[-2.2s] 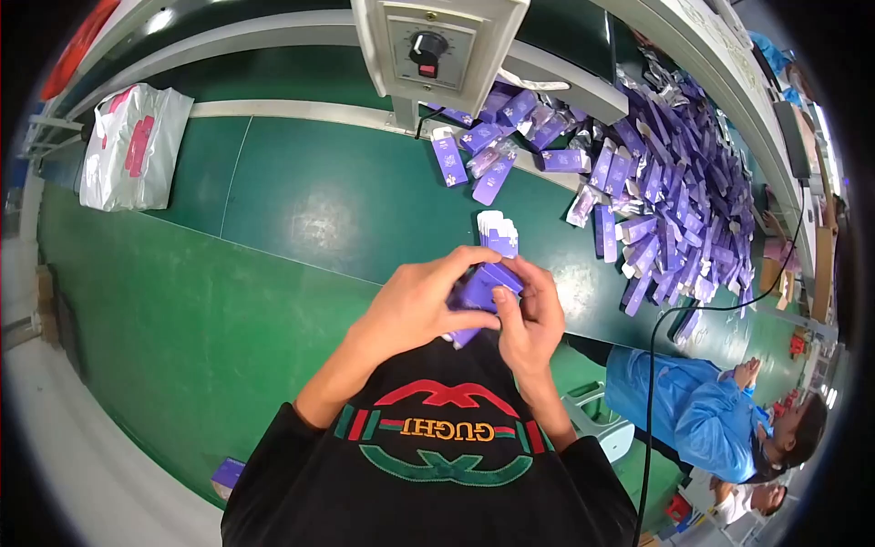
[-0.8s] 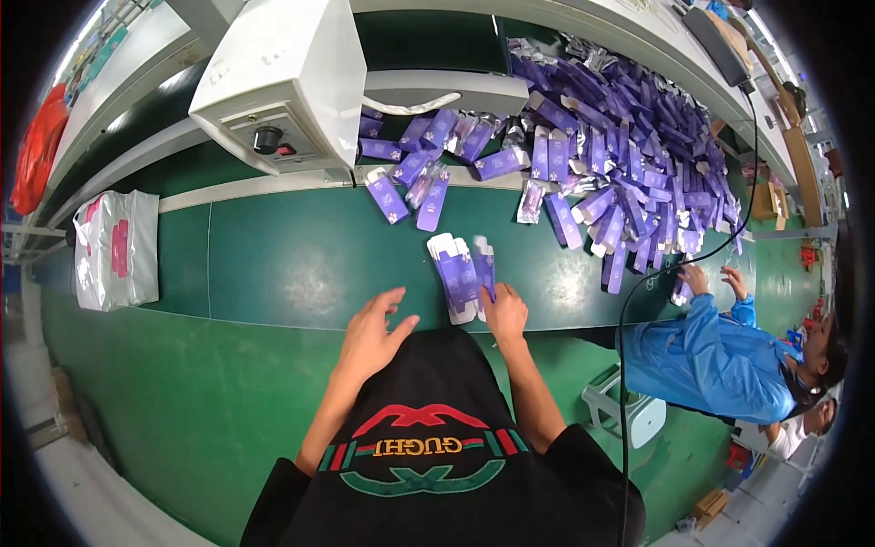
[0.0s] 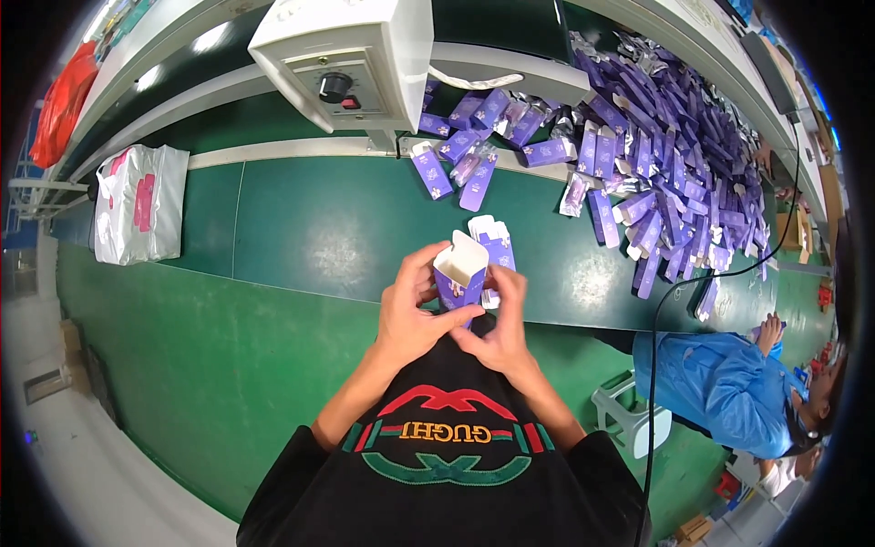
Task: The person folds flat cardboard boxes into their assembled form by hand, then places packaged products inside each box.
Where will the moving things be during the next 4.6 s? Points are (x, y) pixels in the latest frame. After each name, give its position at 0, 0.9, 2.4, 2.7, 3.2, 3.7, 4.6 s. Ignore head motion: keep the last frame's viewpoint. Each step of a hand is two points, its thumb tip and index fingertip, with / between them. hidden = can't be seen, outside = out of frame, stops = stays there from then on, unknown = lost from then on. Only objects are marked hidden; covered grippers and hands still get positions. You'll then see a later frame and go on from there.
purple cardboard box: (461, 275) (451, 304) hidden hidden hidden hidden hidden
purple cardboard box: (496, 250) (496, 250) (496, 261) (499, 260) (458, 279) (465, 286) (457, 279)
left hand: (479, 310)/(446, 245) (472, 318)/(465, 269) (452, 310)/(452, 286) (467, 297)/(438, 254) (472, 305)/(461, 254) (465, 303)/(468, 260) (462, 302)/(462, 260)
right hand: (451, 327)/(482, 264) (478, 306)/(480, 281) (497, 275)/(520, 282) (492, 283)/(506, 291) (450, 322)/(457, 295) (472, 312)/(479, 276) (477, 293)/(483, 258)

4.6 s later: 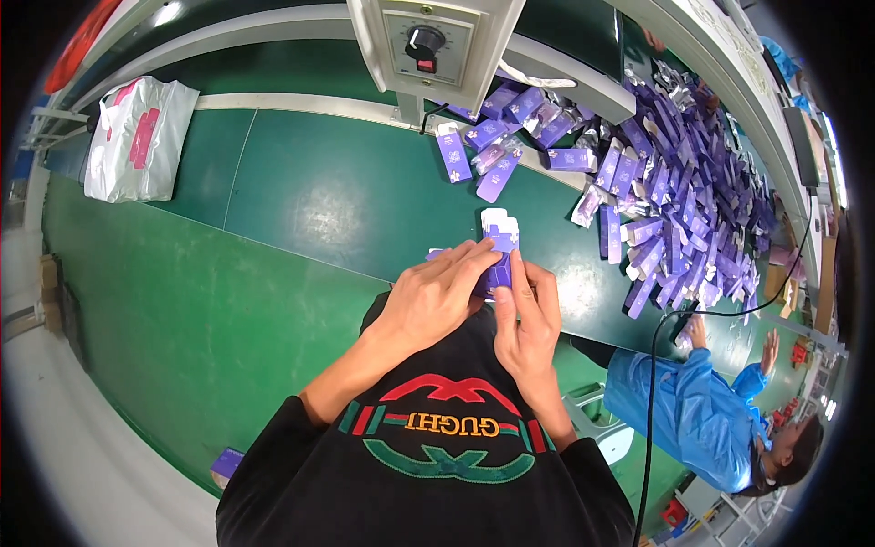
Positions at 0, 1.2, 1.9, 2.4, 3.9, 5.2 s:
purple cardboard box: (502, 230) (502, 230) (469, 265) (471, 259) (483, 286) hidden
purple cardboard box: hidden hidden (508, 236) (508, 236) (508, 236) (474, 265)
left hand: (479, 293)/(492, 252) (467, 293)/(467, 267) (488, 294)/(467, 233) (486, 291)/(451, 234) (489, 286)/(492, 252) (489, 302)/(479, 240)
right hand: (499, 287)/(511, 253) (517, 242)/(539, 246) (456, 301)/(483, 269) (474, 306)/(496, 265) (488, 286)/(499, 256) (447, 316)/(482, 256)

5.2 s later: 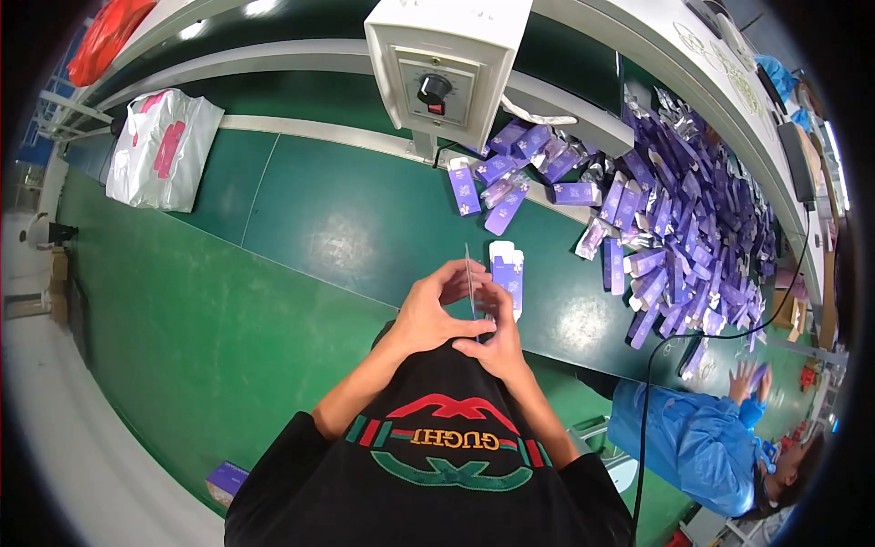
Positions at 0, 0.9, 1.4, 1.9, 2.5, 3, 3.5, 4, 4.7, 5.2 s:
purple cardboard box: (470, 287) (480, 302) (481, 300) (487, 296) (569, 237) (618, 213) stops
purple cardboard box: (507, 278) (507, 278) (507, 278) (507, 278) (507, 278) (508, 282) (479, 285) (489, 294) (490, 280) (495, 294)
left hand: (489, 327)/(482, 269) (477, 323)/(478, 285) (475, 320)/(473, 286) (477, 306)/(485, 273) (472, 315)/(468, 275) (450, 320)/(450, 294) (499, 318)/(485, 261) (499, 348)/(496, 267) (495, 312)/(479, 250) (480, 314)/(492, 288)
right hand: (450, 341)/(485, 285) (485, 333)/(484, 302) (491, 315)/(499, 283) (488, 313)/(493, 290) (608, 252)/(605, 242) (496, 309)/(521, 295) (466, 336)/(489, 322) (460, 354)/(467, 302) (480, 333)/(516, 288) (520, 305)/(511, 279)

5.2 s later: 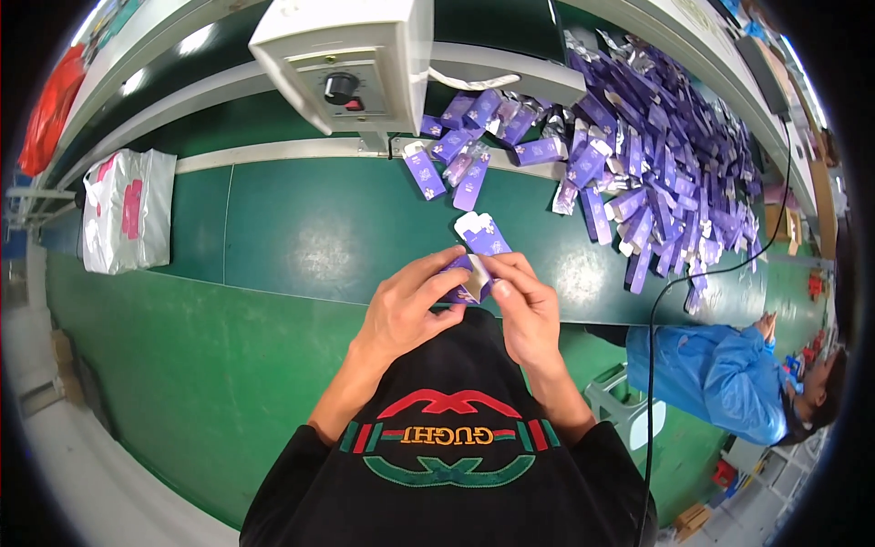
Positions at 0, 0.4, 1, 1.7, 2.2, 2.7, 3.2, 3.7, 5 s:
purple cardboard box: (483, 237) (483, 237) (483, 237) (483, 237) (483, 237) (483, 237) (483, 237) (486, 244) (479, 288)
heap of purple boxes: (659, 175) (659, 175) (659, 175) (659, 175) (663, 162) (658, 155) (677, 149) stops
left hand: (462, 299)/(466, 272) (462, 297)/(456, 263) (455, 281)/(455, 251) (495, 279)/(481, 248) (593, 178)/(557, 171) (579, 64)/(584, 70) (563, 239)/(571, 227) (412, 295)/(410, 282) (509, 309)/(495, 249)
right hand: (500, 282)/(485, 257) (466, 297)/(470, 263) (475, 288)/(485, 260) (613, 226)/(614, 228) (669, 209)/(661, 214) (646, 105)/(646, 101) (554, 214)/(569, 206) (484, 276)/(510, 244) (470, 333)/(471, 282)

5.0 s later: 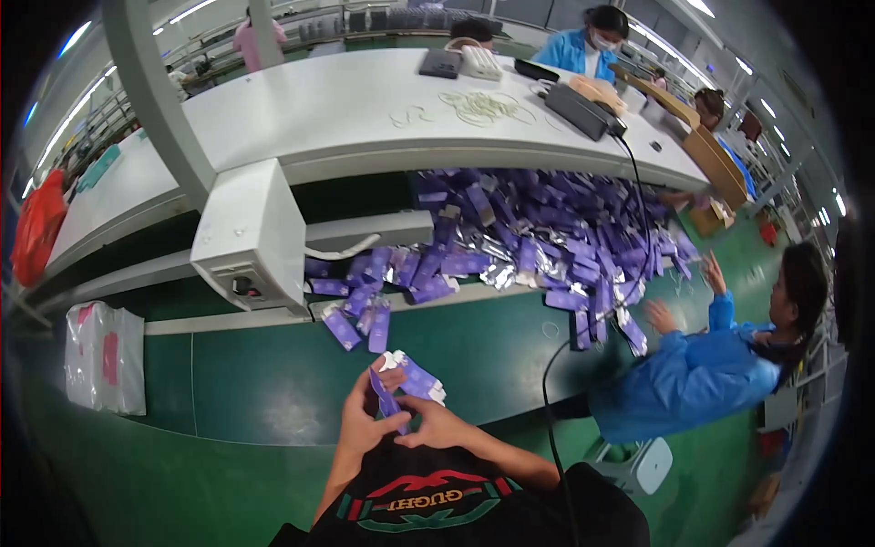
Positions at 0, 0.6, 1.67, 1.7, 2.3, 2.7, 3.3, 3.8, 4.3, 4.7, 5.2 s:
purple cardboard box: (387, 401) (383, 379) (380, 391) (382, 389) (388, 392) (401, 403) hidden hidden hidden hidden hidden
purple cardboard box: (416, 379) (416, 379) (416, 379) (416, 379) (416, 379) (416, 379) (416, 379) (387, 386) (398, 397) (403, 388) (399, 386)
left hand: (409, 410)/(390, 368) (407, 397)/(372, 366) (398, 407)/(376, 376) (400, 408)/(376, 375) (409, 407)/(390, 371) (408, 405)/(401, 380) (405, 423)/(397, 402) (401, 390)/(377, 370) (417, 421)/(397, 370) (416, 395)/(401, 363) (410, 404)/(387, 373)
right hand: (398, 441)/(393, 402) (407, 416)/(412, 379) (413, 375)/(395, 368) (413, 380)/(396, 372) (407, 402)/(402, 373) (411, 409)/(410, 382) (424, 383)/(448, 366) (410, 418)/(423, 411) (402, 434)/(401, 394) (399, 423)/(403, 401) (407, 389)/(402, 372)

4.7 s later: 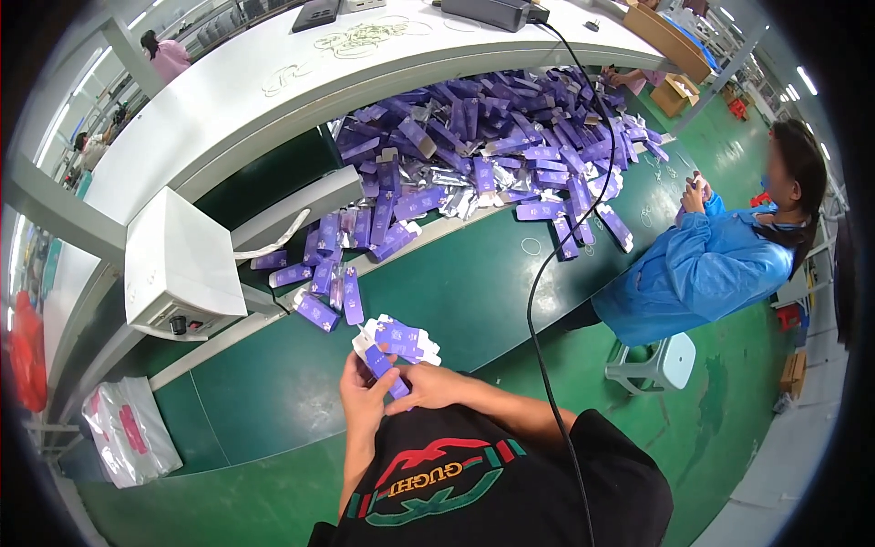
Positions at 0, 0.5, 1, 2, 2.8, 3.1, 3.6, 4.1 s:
purple cardboard box: (381, 366) (374, 368) (386, 378) (374, 388) (369, 387) (376, 383) (389, 371) hidden
left hand: (396, 369)/(372, 341) (394, 380)/(359, 357) (395, 392)/(370, 369) (387, 398)/(358, 378) (381, 390)/(355, 372) (394, 388)/(361, 362) (379, 368)/(364, 349) (388, 401)/(374, 383)
right hand: (390, 404)/(390, 376) (381, 370)/(372, 352) (386, 373)/(382, 358) (378, 377)/(368, 352) (382, 379)/(373, 362) (388, 383)/(379, 359) (395, 395)/(391, 382) (417, 366)/(432, 330)

